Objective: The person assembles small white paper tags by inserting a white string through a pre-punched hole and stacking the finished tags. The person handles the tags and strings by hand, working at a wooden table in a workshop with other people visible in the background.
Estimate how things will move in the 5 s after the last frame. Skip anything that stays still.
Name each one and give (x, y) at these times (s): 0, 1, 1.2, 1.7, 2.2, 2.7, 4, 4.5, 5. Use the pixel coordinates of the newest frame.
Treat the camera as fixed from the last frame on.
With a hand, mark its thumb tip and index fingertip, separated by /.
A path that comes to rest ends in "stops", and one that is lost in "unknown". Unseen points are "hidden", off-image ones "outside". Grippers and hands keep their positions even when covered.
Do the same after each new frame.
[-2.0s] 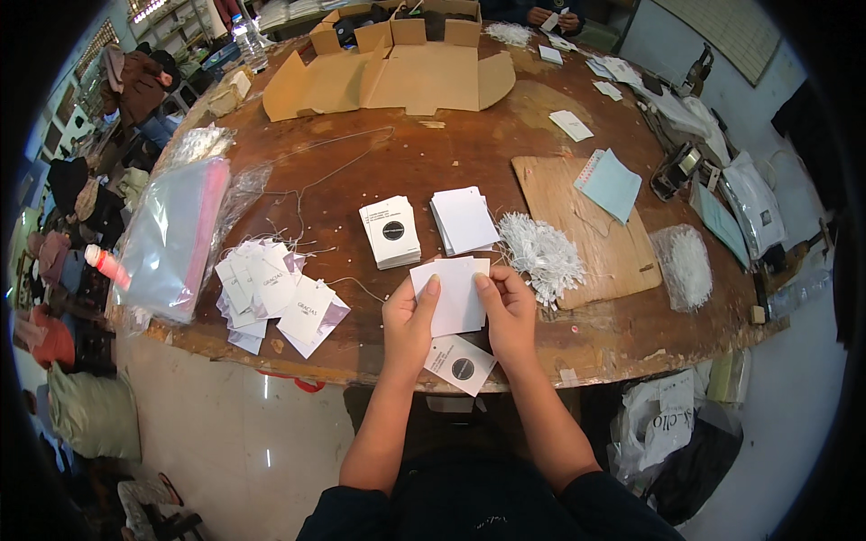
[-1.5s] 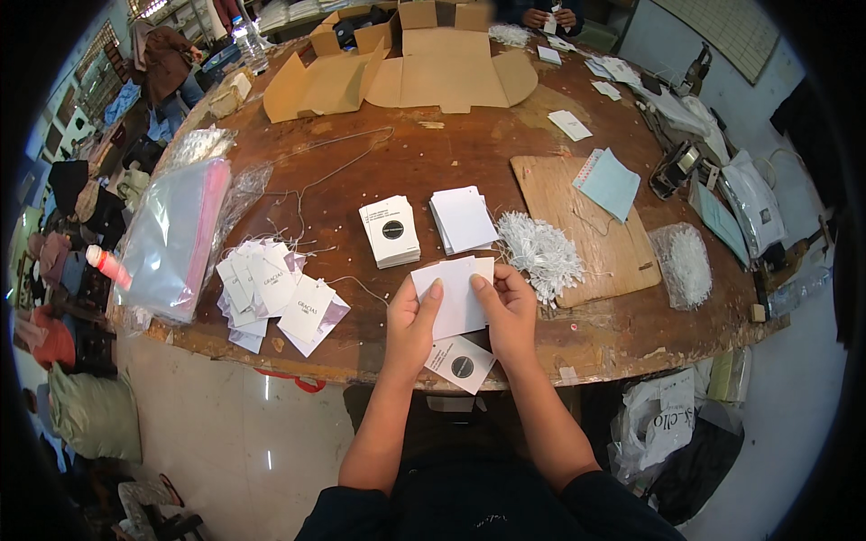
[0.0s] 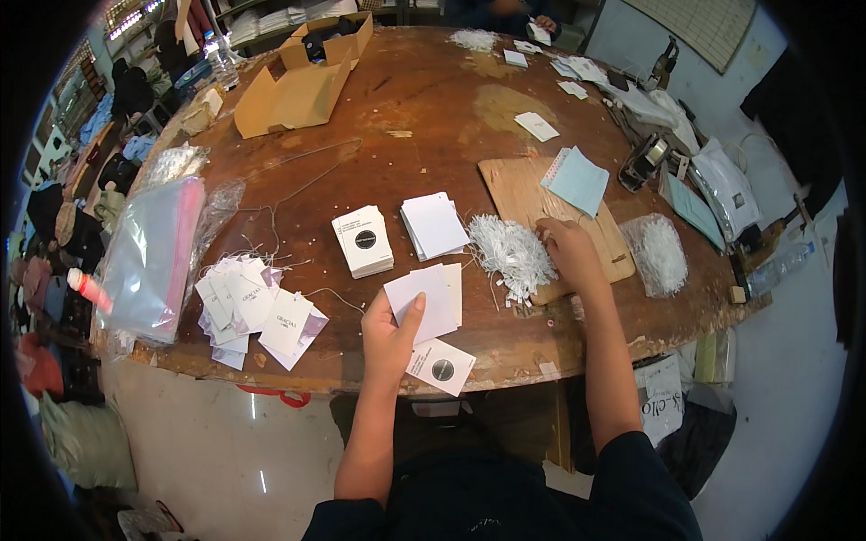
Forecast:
pair of white paper tags: (426, 300) (451, 346) (451, 347) (407, 308) (405, 312) (401, 290) (268, 313) stops
printed tag with black circle: (441, 367) (441, 367) (441, 367) (441, 367) (441, 367) (441, 367) (441, 367) (430, 350) (389, 307)
white tag string: hidden (460, 274) (450, 292) (449, 276) (429, 278) hidden hidden hidden hidden
left hand: (421, 295)/(418, 280) (445, 334)/(451, 308) (443, 340)/(449, 317) (403, 306)/(395, 280) (406, 309)/(400, 292) (409, 321)/(415, 296) (354, 338)/(333, 311) (429, 370)/(424, 323) (376, 314)/(365, 291)
right hand: (550, 239)/(541, 222) (462, 296)/(446, 288) (471, 277)/(458, 270) (455, 275)/(451, 271) (429, 285)/(430, 286) (429, 285)/(426, 289) (432, 258)/(458, 236) (439, 254)/(459, 232) (440, 255)/(456, 233)

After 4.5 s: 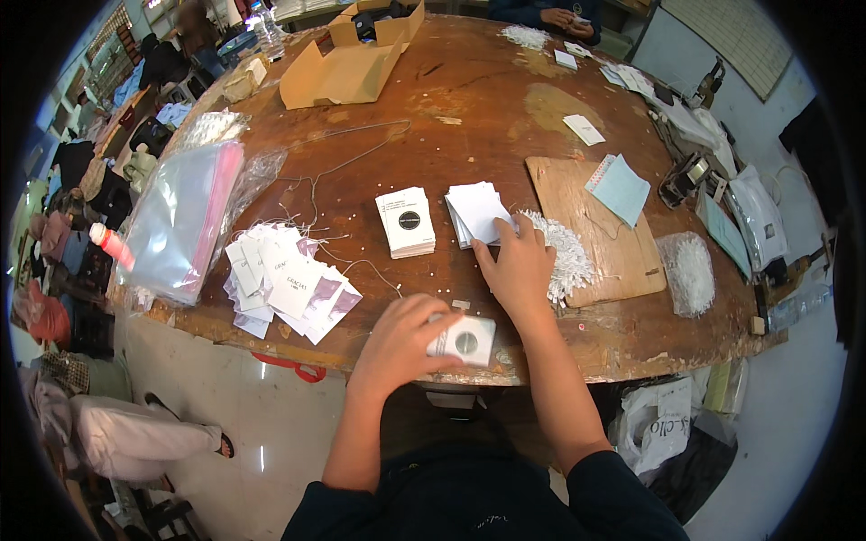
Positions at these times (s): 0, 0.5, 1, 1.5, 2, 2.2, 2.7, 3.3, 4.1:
printed tag with black circle: (461, 339) (426, 291) (415, 281) (443, 238) (471, 255) (471, 258) (476, 259) (471, 278) (461, 278)
blank white paper tag: (480, 212) (482, 213) (487, 198) (429, 274) (442, 287) (439, 287) (443, 287) (438, 291) (425, 297)
left hand: (455, 360)/(457, 311) (411, 297)/(402, 272) (398, 267)/(388, 249) (399, 262)/(406, 235) (433, 272)/(427, 244) (430, 271)/(426, 248) (440, 278)/(430, 254) (437, 286)/(426, 265) (426, 291)/(417, 270)
right hand: (479, 244)/(501, 225) (480, 245)/(497, 226) (490, 251)/(506, 226) (438, 326)/(448, 289) (476, 261)/(466, 258) (471, 265)/(464, 263) (465, 270)/(462, 263) (548, 292)/(553, 280) (528, 252)/(519, 246)

